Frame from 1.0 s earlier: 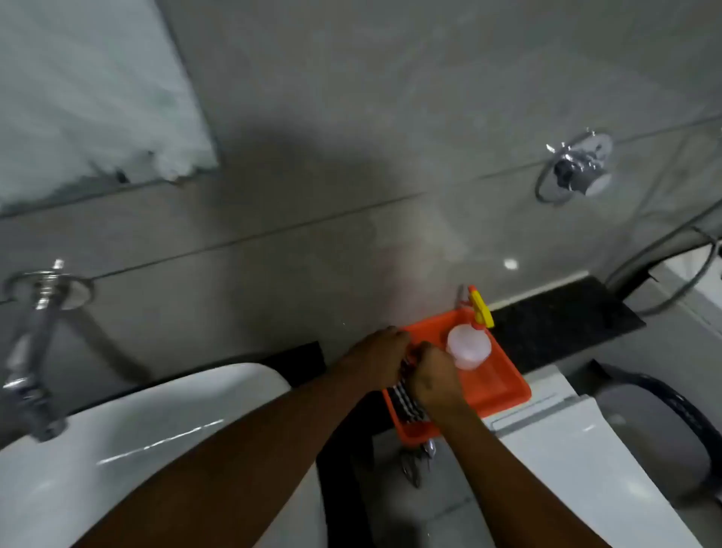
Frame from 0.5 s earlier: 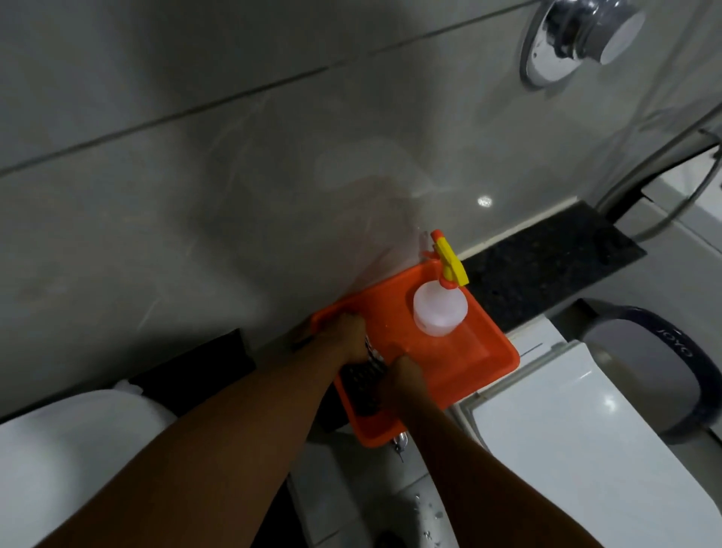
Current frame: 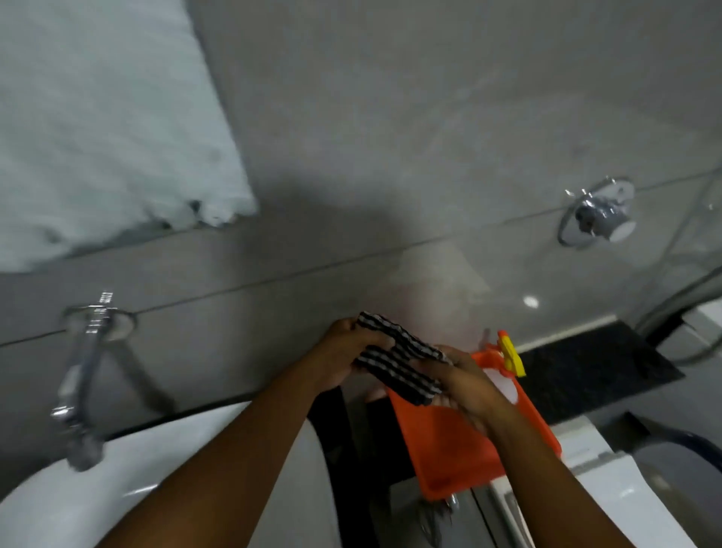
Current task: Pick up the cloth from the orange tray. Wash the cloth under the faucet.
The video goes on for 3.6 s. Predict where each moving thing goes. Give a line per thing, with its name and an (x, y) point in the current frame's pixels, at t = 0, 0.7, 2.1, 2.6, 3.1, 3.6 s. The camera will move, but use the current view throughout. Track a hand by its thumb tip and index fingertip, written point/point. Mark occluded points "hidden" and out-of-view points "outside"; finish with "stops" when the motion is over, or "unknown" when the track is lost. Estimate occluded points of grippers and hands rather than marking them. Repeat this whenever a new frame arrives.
black and white checkered cloth: (400, 359) (85, 343) (91, 408) (107, 461) (96, 341) (80, 433)
left hand: (394, 346)/(394, 335) (13, 343)/outside (99, 417)/(76, 402) (106, 469)/(111, 445) (92, 330)/(111, 347) (97, 441)/(98, 419)
right hand: (411, 368)/(408, 357) (90, 325)/(110, 324) (181, 308)/(149, 266) (181, 308)/(148, 266) (180, 309)/(147, 269) (182, 309)/(153, 268)

